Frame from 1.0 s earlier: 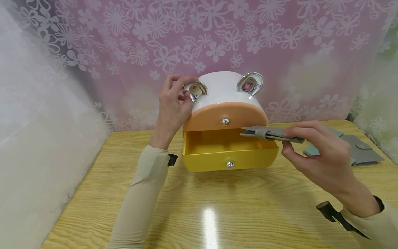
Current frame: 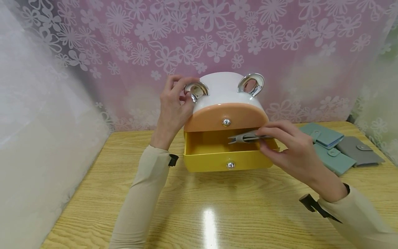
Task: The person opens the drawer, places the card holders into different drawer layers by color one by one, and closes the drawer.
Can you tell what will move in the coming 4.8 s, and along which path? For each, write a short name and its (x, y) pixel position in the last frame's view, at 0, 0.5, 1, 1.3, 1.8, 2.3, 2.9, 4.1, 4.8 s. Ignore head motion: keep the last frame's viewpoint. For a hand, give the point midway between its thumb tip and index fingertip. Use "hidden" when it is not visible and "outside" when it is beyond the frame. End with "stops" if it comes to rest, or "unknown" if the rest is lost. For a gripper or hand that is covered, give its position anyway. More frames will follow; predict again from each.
gray card holder with strap: (249, 138) (244, 142) (243, 142) stops
right hand: (261, 139) (254, 141) (254, 143) (252, 146) (254, 142) (255, 142) (264, 143) (283, 137) (295, 137)

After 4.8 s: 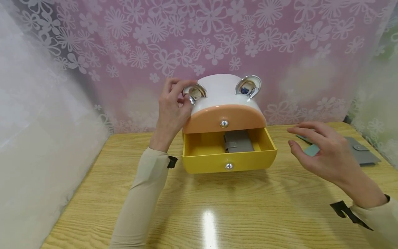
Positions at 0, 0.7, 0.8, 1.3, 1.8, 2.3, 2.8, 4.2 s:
gray card holder with snap tab: (361, 151) (361, 151) (361, 151) (361, 151) (361, 151) (361, 151) (361, 151) (349, 144)
right hand: (293, 138) (300, 140) (301, 140) (308, 139) (315, 137) (321, 134) (326, 134) (347, 140)

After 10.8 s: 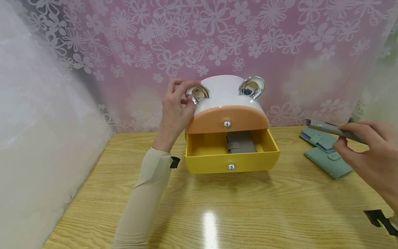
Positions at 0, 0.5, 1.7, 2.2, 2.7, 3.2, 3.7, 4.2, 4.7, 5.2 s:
gray card holder with snap tab: (335, 130) (323, 130) (290, 134) (263, 138) (242, 141) (233, 139) (229, 139) (228, 143) (225, 145) (225, 145)
right hand: (346, 131) (336, 133) (306, 136) (280, 141) (258, 143) (247, 141) (241, 142) (239, 145) (242, 146) (242, 154)

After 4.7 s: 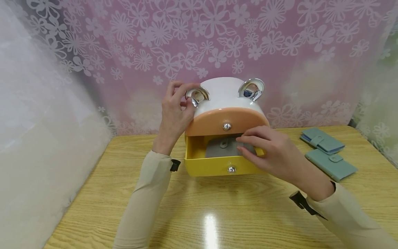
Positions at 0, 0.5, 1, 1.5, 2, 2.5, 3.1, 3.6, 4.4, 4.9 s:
gray card holder with strap: (236, 151) (236, 151) (236, 151) (236, 151) (236, 151) (236, 151) (236, 151) (248, 144) (246, 142) hidden
yellow drawer: (232, 162) (232, 162) (232, 162) (232, 162) (232, 162) (229, 161) (229, 159) (228, 157) (227, 154) (226, 151)
right hand: (242, 148) (242, 157) (240, 166) (237, 175) (236, 173) (235, 172) (235, 171) (233, 168) (233, 163) (233, 160)

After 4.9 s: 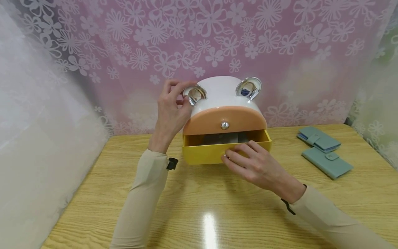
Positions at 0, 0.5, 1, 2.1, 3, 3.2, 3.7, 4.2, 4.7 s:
yellow drawer: (224, 150) (223, 147) (223, 145) (222, 142) stops
right hand: (230, 159) (230, 155) (229, 152) (229, 147) (229, 145) (228, 148) (228, 161) (227, 169) (227, 165)

